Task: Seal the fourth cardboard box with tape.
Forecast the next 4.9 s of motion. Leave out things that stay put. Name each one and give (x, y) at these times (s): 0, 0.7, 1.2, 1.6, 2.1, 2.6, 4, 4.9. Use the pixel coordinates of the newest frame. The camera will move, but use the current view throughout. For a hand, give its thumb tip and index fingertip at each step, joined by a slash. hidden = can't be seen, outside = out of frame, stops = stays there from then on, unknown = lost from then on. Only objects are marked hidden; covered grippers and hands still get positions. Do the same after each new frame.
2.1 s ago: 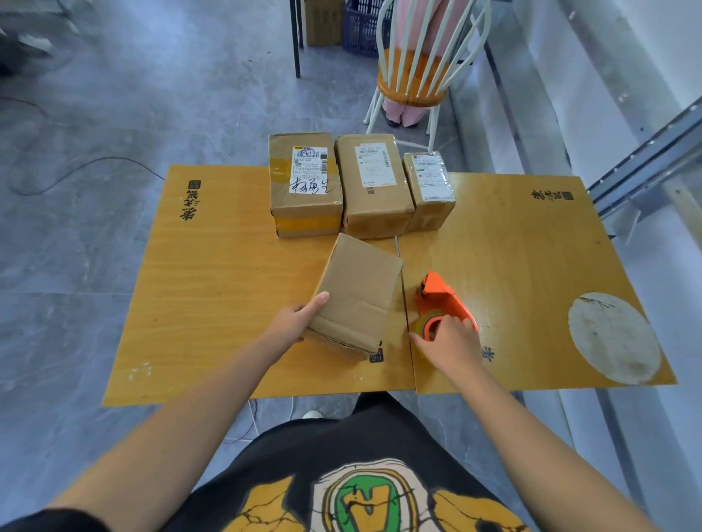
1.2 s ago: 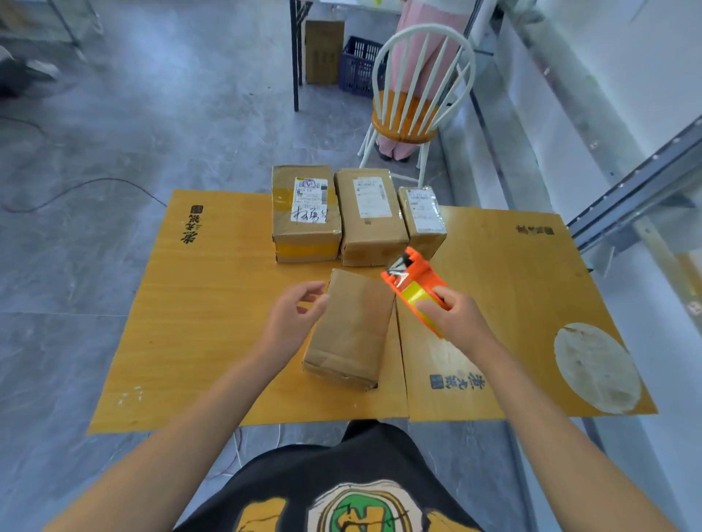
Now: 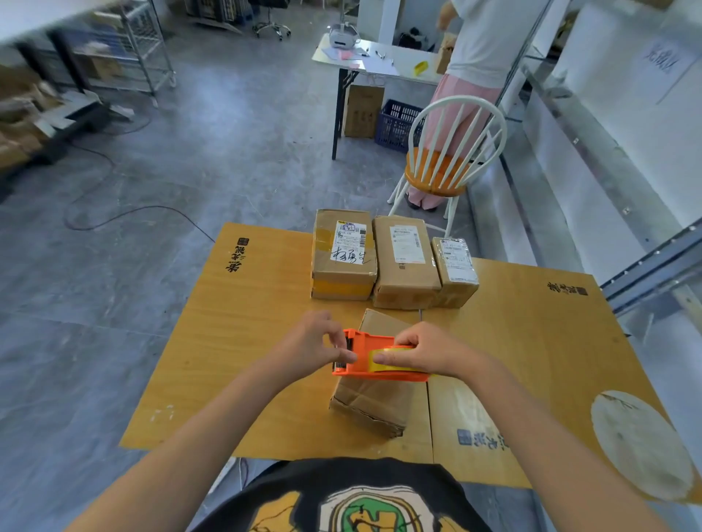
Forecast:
orange tape dispenser with tape roll: (380, 356) (389, 364) (421, 350) (446, 313) (420, 282) (423, 292) (492, 377) (484, 398)
strip of clear tape: hidden hidden (340, 294) (357, 271) (379, 274) (383, 289) (373, 335) (410, 327)
left hand: (358, 359)/(341, 356) (328, 325)/(315, 329) (310, 271)/(297, 277) (331, 269)/(321, 285) (384, 289)/(390, 305) (383, 300)/(392, 306) (367, 331)/(368, 345) (386, 322)/(393, 331)
right hand: (372, 358)/(406, 365) (395, 346)/(409, 375) (445, 321)/(425, 350) (495, 309)/(465, 316) (456, 267)/(428, 272) (457, 279)/(438, 285) (461, 388)/(486, 411) (422, 338)/(421, 327)

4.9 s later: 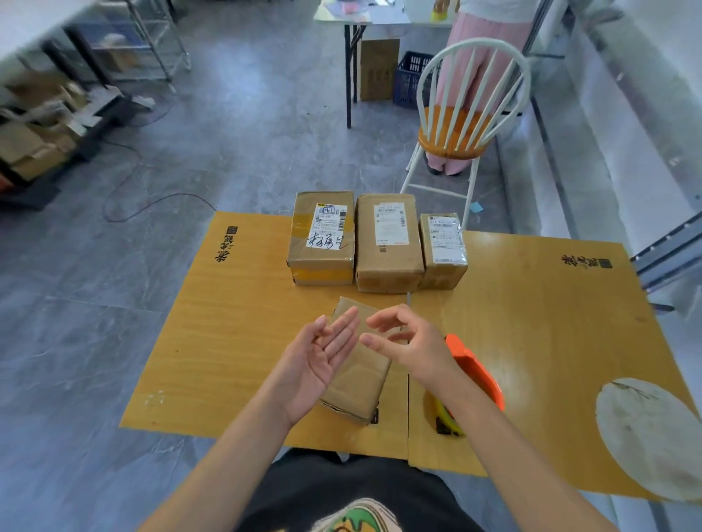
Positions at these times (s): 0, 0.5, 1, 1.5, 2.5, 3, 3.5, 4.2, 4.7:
brown cardboard box with white label: (358, 367) (358, 367) (358, 367) (358, 367) (358, 367) (358, 367) (345, 380) (334, 398) (334, 399)
strip of clear tape: (353, 325) (357, 323) (357, 306) (334, 313) (333, 308) (333, 311) (338, 328) (336, 347) (340, 346)
left hand: (329, 320)/(332, 331) (312, 320)/(335, 340) (362, 324)/(352, 291) (333, 333)/(333, 335) (325, 318)/(314, 331) (326, 324)/(314, 329) (316, 332)/(299, 330) (331, 353)/(333, 349) (331, 350)/(335, 349)
right hand: (361, 337)/(367, 324) (377, 311)/(377, 308) (364, 293)/(365, 294) (341, 291)/(344, 294) (334, 287)/(333, 278) (340, 295)/(340, 286) (369, 327)/(376, 322) (340, 347)/(336, 344) (344, 343)/(339, 348)

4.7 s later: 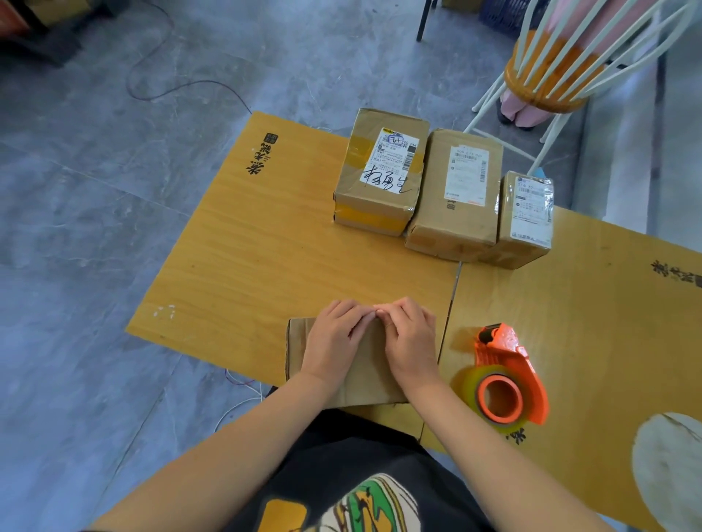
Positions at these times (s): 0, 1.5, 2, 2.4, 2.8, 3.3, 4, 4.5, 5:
brown cardboard box with white label: (358, 362) (351, 380) (363, 346) (380, 312) (390, 314) (391, 317) (394, 332) stops
orange tape dispenser with tape roll: (502, 381) (502, 381) (502, 381) (502, 381) (502, 381) (507, 376) (507, 334) (442, 332) (403, 349)
strip of clear tape: (378, 309) (371, 340) hidden hidden hidden hidden hidden hidden hidden
left hand: (369, 313)/(372, 311) (336, 322)/(334, 326) (314, 308)/(305, 299) (336, 317)/(315, 328) (367, 321)/(338, 319) (364, 319)/(344, 345) (365, 306)/(368, 288) (401, 299)/(385, 263) (356, 297)/(346, 294)
right hand: (385, 309)/(375, 311) (406, 351)/(400, 345) (396, 319)/(414, 319) (431, 279)/(447, 275) (453, 310)/(450, 318) (487, 372)/(498, 393) (479, 354)/(513, 368) (447, 371)/(453, 359) (416, 371)/(422, 370)

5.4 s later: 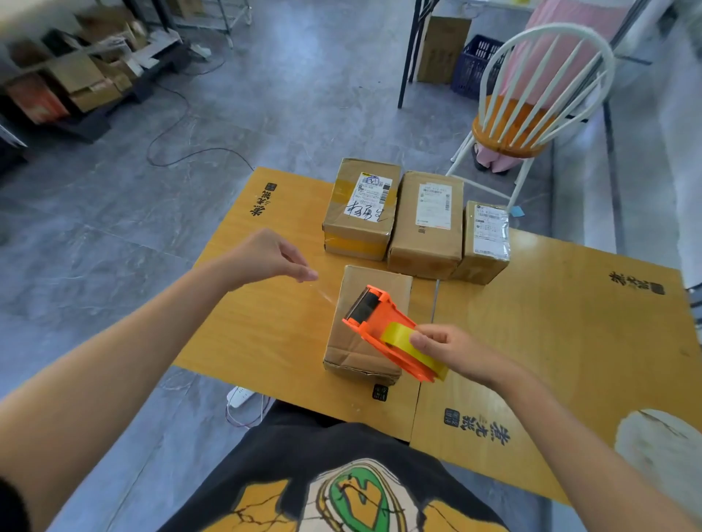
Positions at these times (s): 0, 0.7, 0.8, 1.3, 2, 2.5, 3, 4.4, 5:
orange tape dispenser with tape roll: (395, 335) (439, 317) (449, 313) (430, 253) (414, 246) (513, 338) (487, 354) (486, 360) (486, 360)
strip of clear tape: (326, 295) (347, 272) (354, 266) (368, 241) (383, 276) (365, 295) (378, 307) (443, 296) (446, 288)
left hand: (320, 274)/(309, 278) (313, 255)/(313, 266) (314, 254)/(314, 268) (361, 262)/(352, 279) (386, 291)/(375, 307) (375, 306)/(382, 311) (392, 319)/(395, 329) (397, 283)/(431, 292) (437, 301)/(433, 302)
right hand: (405, 337)/(403, 357) (472, 320)/(447, 325) (489, 319)/(459, 322) (472, 244)/(450, 254) (442, 232)/(428, 243) (483, 345)/(507, 374) (453, 370)/(468, 392) (483, 278)/(474, 277) (456, 263)/(448, 263)

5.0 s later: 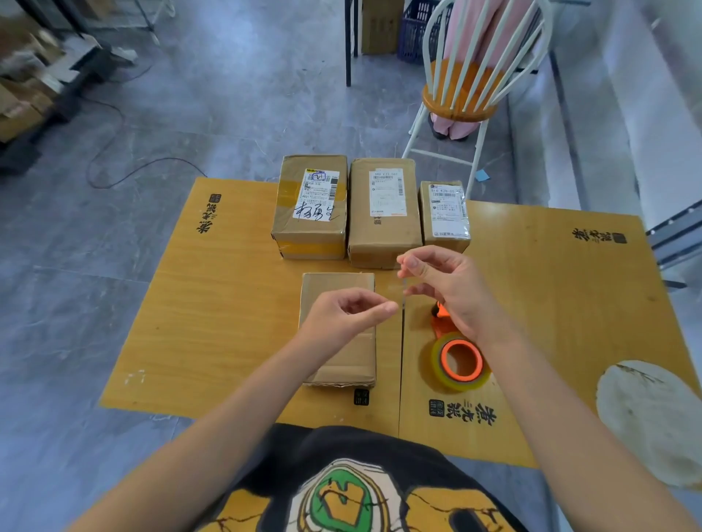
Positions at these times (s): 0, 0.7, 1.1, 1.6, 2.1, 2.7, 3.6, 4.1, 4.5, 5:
strip of clear tape: (401, 290) (382, 288) (380, 297) (372, 300) (372, 300) (370, 298) (371, 292) (371, 294) (371, 297) hidden
left hand: (394, 306)/(392, 306) (383, 305)/(376, 306) (376, 311)/(356, 302) (374, 314)/(353, 303) (377, 321)/(352, 306) (338, 285)/(333, 274) (337, 289)/(331, 273) (337, 286)/(331, 272) (337, 287)/(332, 272) (284, 311)/(297, 323)
right hand: (407, 262)/(400, 262) (382, 258)/(381, 255) (379, 269)/(376, 265) (372, 269)/(371, 267) (384, 284)/(394, 271) (368, 310)/(367, 329) (365, 266)/(375, 279) (367, 257)/(384, 295) (372, 313)/(371, 323) (394, 298)/(391, 315)

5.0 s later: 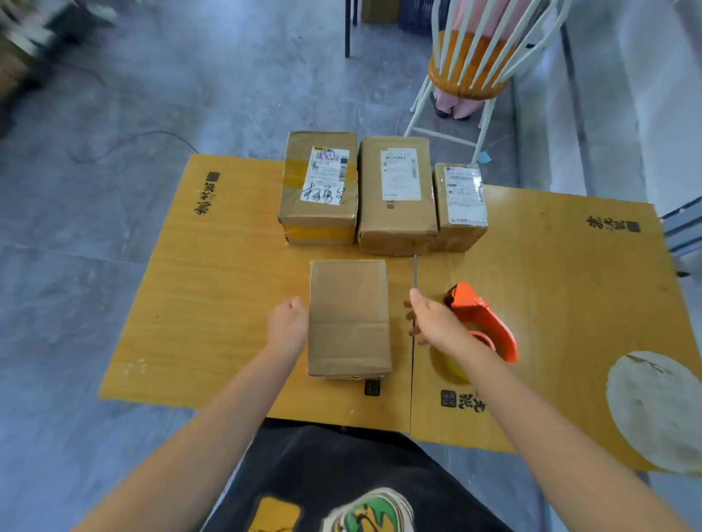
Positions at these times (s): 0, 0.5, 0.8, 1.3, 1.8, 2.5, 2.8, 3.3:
brown cardboard box with white label: (349, 318) (355, 282) (353, 315) (350, 328) (352, 327) (466, 229) (569, 157) (522, 191)
left hand: (294, 300)/(306, 312) (287, 264)/(304, 270) (303, 271)/(297, 301) (316, 319)/(313, 309) (310, 327)/(311, 329) (415, 239)/(411, 228) (524, 169)/(517, 164) (498, 192)/(486, 188)
right hand: (410, 288)/(405, 305) (418, 261)/(398, 269) (401, 287)/(397, 308) (374, 330)/(388, 307) (378, 328)/(388, 334) (510, 250)/(515, 240) (618, 171)/(616, 162) (557, 192)/(551, 190)

